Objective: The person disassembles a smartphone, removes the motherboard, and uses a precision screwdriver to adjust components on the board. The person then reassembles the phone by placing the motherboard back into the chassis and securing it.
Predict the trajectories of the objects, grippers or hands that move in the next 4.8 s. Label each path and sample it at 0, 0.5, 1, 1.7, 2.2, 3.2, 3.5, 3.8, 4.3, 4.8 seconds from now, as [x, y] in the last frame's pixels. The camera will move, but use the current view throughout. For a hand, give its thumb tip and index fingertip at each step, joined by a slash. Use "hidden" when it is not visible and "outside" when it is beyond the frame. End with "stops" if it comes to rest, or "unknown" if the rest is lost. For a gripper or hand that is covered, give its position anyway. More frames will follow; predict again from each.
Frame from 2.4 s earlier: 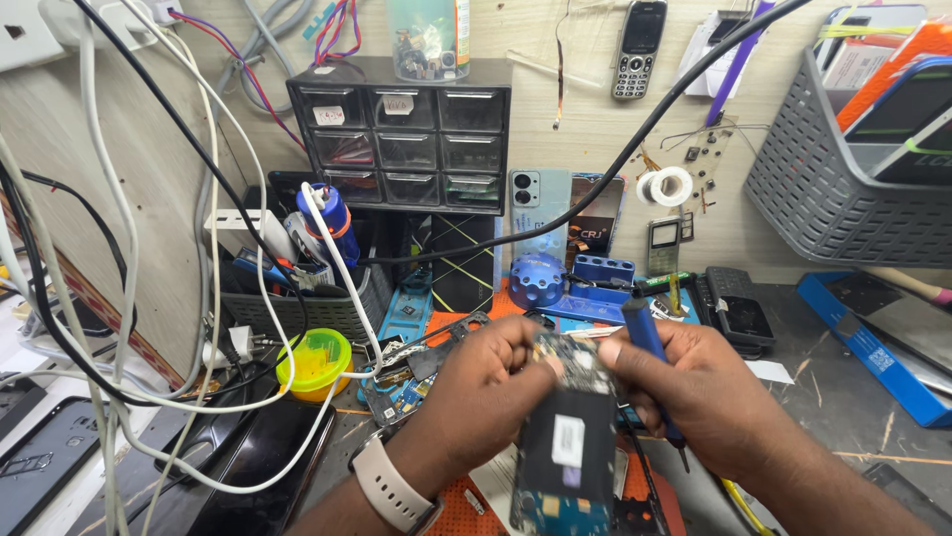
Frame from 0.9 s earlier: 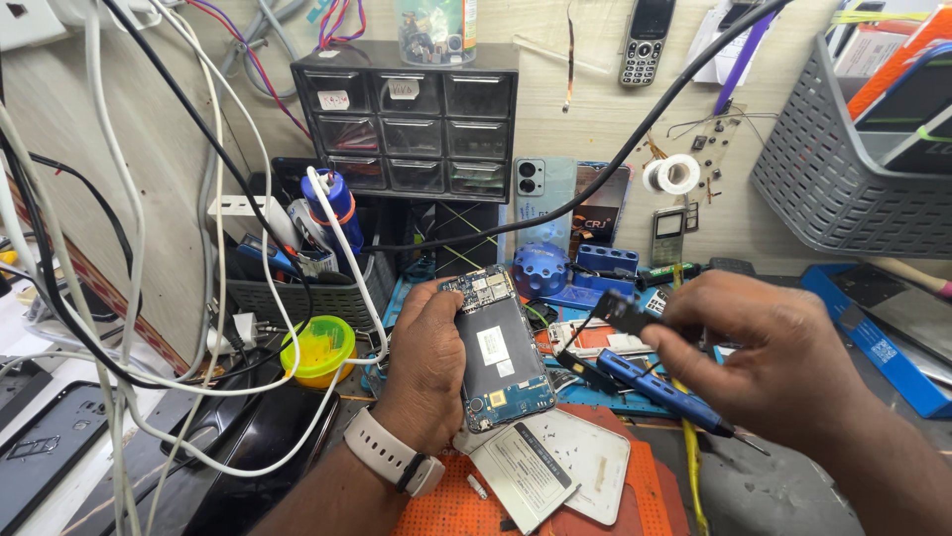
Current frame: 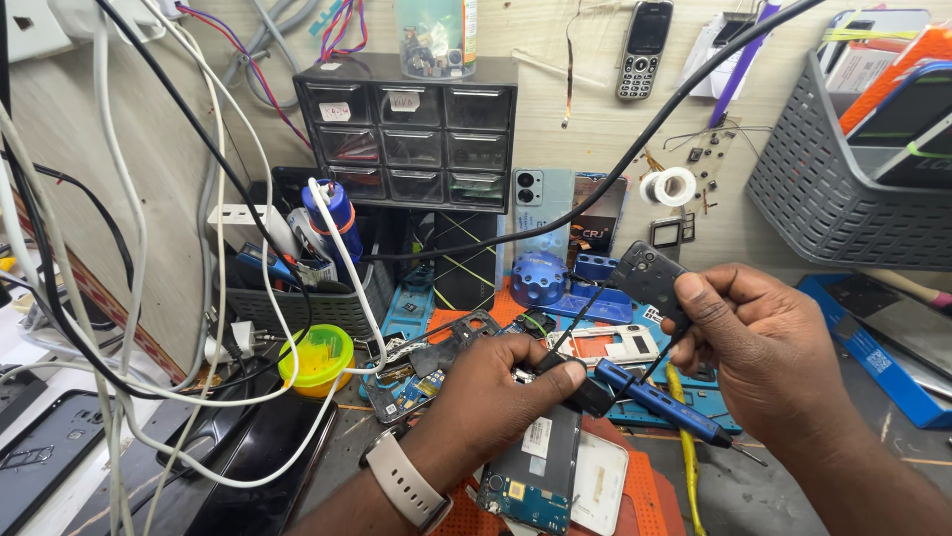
opened smartphone chassis with circuit boards: [535, 447] [541, 438] [543, 449] [557, 467] [547, 446] [553, 455] [552, 456] [552, 457] [554, 462] [556, 475]
black plastic phone midframe: [622, 331] [669, 325] [623, 493] stops
left hand: [579, 375]/[567, 389] [563, 365]/[561, 378] [559, 347]/[574, 392] [564, 350]/[585, 414] [551, 403]/[548, 348] [573, 416]/[559, 350] [567, 417]/[560, 356] [571, 416]/[562, 354] [578, 422]/[564, 360] [579, 439]/[569, 371]
right hand: [694, 286]/[675, 300] [749, 250]/[723, 272] [613, 380]/[618, 347] [583, 403]/[583, 393] [614, 381]/[603, 368] [595, 386]/[588, 353] [608, 364]/[582, 353] [614, 360]/[585, 352] [611, 375]/[588, 357] [593, 405]/[583, 398]

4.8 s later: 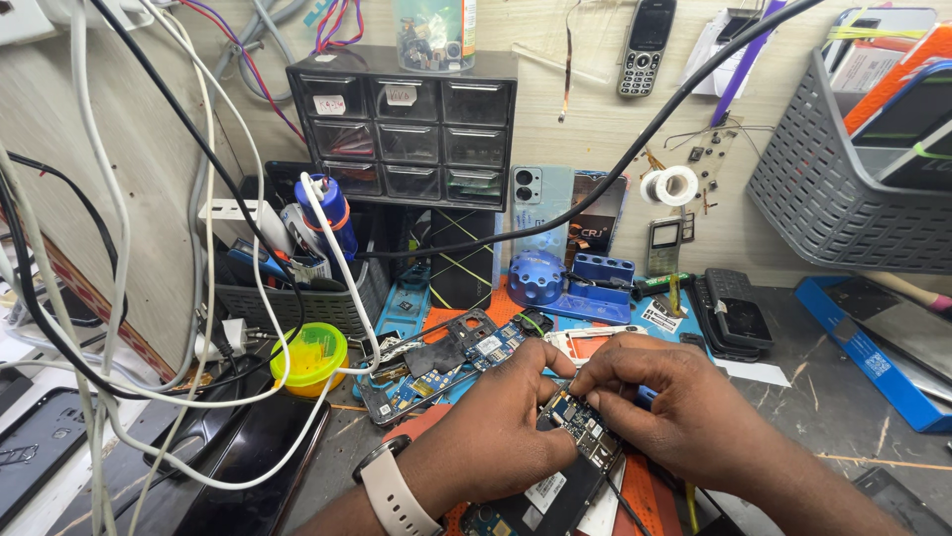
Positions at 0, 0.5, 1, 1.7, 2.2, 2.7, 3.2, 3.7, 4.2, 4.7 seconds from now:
opened smartphone chassis with circuit boards: [553, 479] [552, 478] [549, 475] [521, 399] [536, 388] [600, 433] [599, 439] [606, 457] [595, 418] [527, 323]
black plastic phone midframe: [625, 503] [625, 503] [625, 503] [625, 464] [654, 406] [598, 430] [597, 437] [603, 452] [591, 416] [523, 322]
left hand: [577, 443]/[568, 373] [570, 445]/[568, 372] [568, 440]/[567, 368] [517, 356]/[501, 299] [514, 355]/[508, 307] [577, 420]/[569, 345] [561, 376]/[566, 352] [569, 355]/[584, 381] [544, 330]/[568, 378] [498, 306]/[510, 332]
right hand: [591, 408]/[581, 401] [583, 385]/[580, 379] [584, 388]/[577, 373] [648, 459]/[674, 435] [680, 372]/[689, 357] [620, 394]/[630, 389] [618, 410]/[633, 399] [616, 362]/[611, 375] [627, 345]/[623, 372] [557, 424]/[595, 347]

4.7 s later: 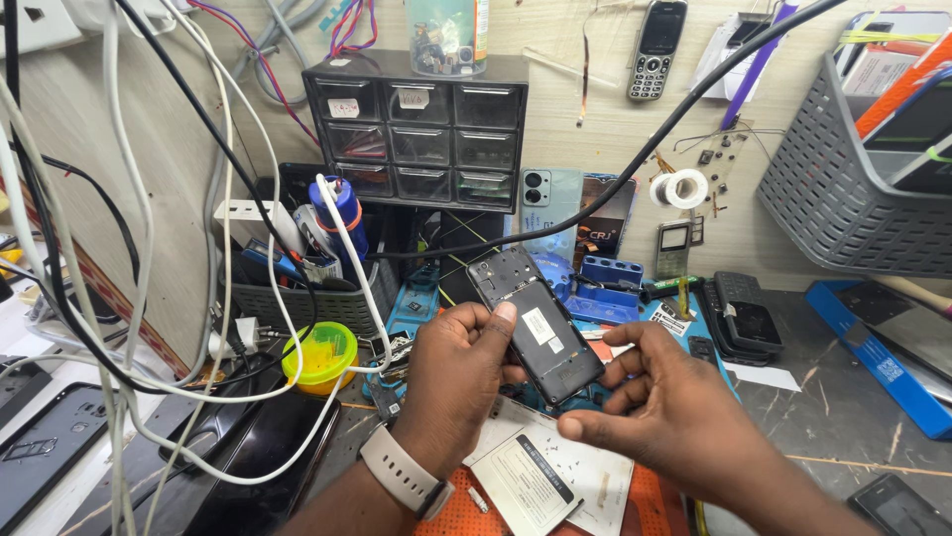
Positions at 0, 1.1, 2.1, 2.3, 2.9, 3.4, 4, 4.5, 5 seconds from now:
opened smartphone chassis with circuit boards: [537, 325] [561, 336] [561, 357] [573, 371] [575, 383] [574, 382] [573, 386] [578, 391] [587, 397]
black plastic phone midframe: [535, 323] [560, 335] [566, 353] [577, 364] [581, 374] [580, 376] [578, 377] [585, 378] [596, 378]
left hand: [508, 307]/[520, 333] [569, 388]/[572, 346] [550, 348]/[566, 364] [551, 345]/[577, 367] [561, 354]/[587, 387] [570, 368]/[590, 392] [570, 365]/[589, 395] [570, 365]/[593, 398] [567, 355]/[597, 396]
right hand: [567, 425]/[605, 349] [611, 361]/[595, 369] [605, 402]/[593, 374] [598, 386]/[593, 368] [595, 400]/[580, 369] [614, 410]/[605, 389] [611, 410]/[597, 380] [598, 407]/[597, 391] [606, 398]/[597, 387]

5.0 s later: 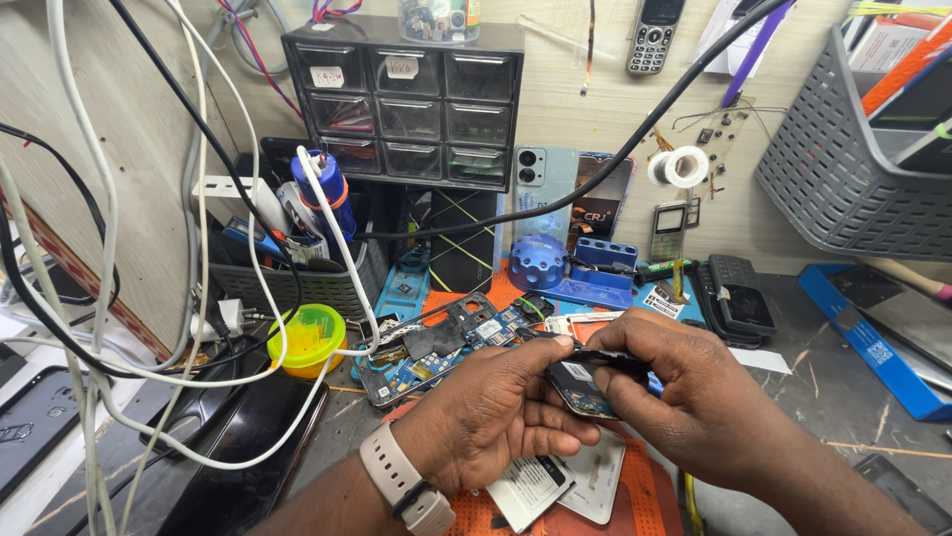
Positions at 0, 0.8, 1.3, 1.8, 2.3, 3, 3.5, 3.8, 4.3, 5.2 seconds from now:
opened smartphone chassis with circuit boards: [580, 381] [558, 325] [556, 321] [552, 330] [569, 335] [572, 338] [571, 339] [575, 338] [567, 357] [585, 391]
black plastic phone midframe: [591, 362] [558, 324] [556, 319] [552, 328] [568, 332] [572, 335] [571, 336] [575, 335] [567, 354] [586, 388]
left hand: [560, 339]/[590, 379] [552, 336]/[571, 347] [571, 381]/[567, 336] [560, 364]/[555, 333] [566, 399]/[569, 336] [560, 418]/[572, 339] [568, 412]/[577, 340] [576, 414]/[582, 343] [531, 312]/[552, 347] [569, 347]/[591, 365]
right hand: [599, 382]/[590, 370] [610, 361]/[611, 306] [612, 344]/[584, 351] [584, 403]/[582, 328] [588, 392]/[577, 372] [614, 338]/[589, 342] [619, 343]/[592, 348] [623, 336]/[595, 342] [609, 347]/[593, 361] [637, 309]/[616, 326]

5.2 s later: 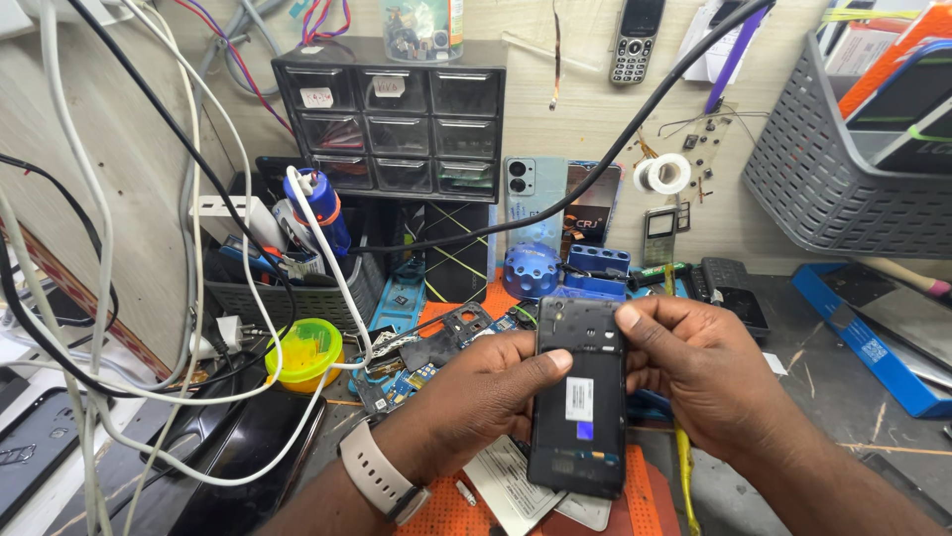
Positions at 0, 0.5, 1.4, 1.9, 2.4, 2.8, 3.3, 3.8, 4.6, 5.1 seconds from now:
opened smartphone chassis with circuit boards: [579, 398] [543, 346] [540, 332] [544, 340] [539, 325] [544, 318] [555, 318] [546, 317] [544, 323] [543, 325]
black plastic phone midframe: [579, 395] [543, 345] [562, 326] [563, 332] [551, 316] [544, 316] [555, 316] [544, 316] [542, 321] [542, 324]
left hand: [559, 355]/[583, 371] [516, 320]/[540, 326] [520, 309]/[548, 305] [535, 325]/[557, 304] [514, 304]/[552, 285] [533, 361]/[554, 290] [543, 350]/[553, 291] [532, 337]/[525, 296] [538, 344]/[529, 298] [550, 385]/[530, 304]
right hand: [628, 315]/[608, 332] [568, 441]/[560, 383] [594, 395]/[596, 329] [549, 446]/[563, 326] [575, 421]/[593, 297] [583, 377]/[579, 333] [558, 409]/[597, 324] [562, 399]/[612, 306] [555, 415]/[594, 326] [596, 358]/[582, 350]

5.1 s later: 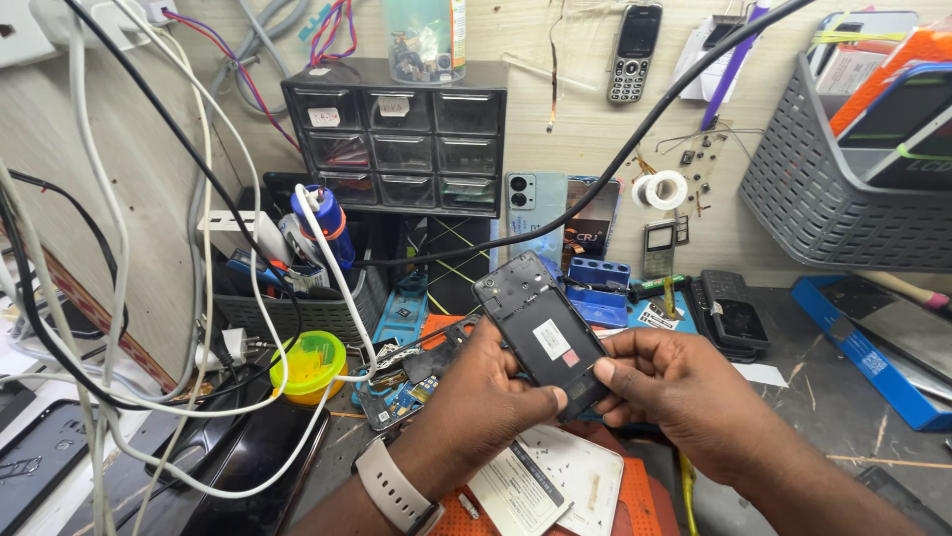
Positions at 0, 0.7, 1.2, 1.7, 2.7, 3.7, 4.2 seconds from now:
opened smartphone chassis with circuit boards: [547, 337] [553, 333] [559, 337] [547, 331] [555, 342] [561, 330] [572, 339]
black plastic phone midframe: [546, 335] [551, 331] [564, 334] [567, 326] [576, 324] [561, 327] [572, 336]
left hand: [555, 396]/[534, 315] [551, 392]/[560, 338] [563, 360]/[553, 356] [555, 349]/[564, 349] [561, 353]/[567, 348] [555, 378]/[549, 313] [567, 403]/[560, 341]
right hand: [599, 369]/[586, 362] [591, 372]/[583, 364] [583, 426]/[584, 383] [625, 369]/[595, 349] [636, 345]/[610, 345] [591, 376]/[592, 375] [614, 351]/[597, 362]

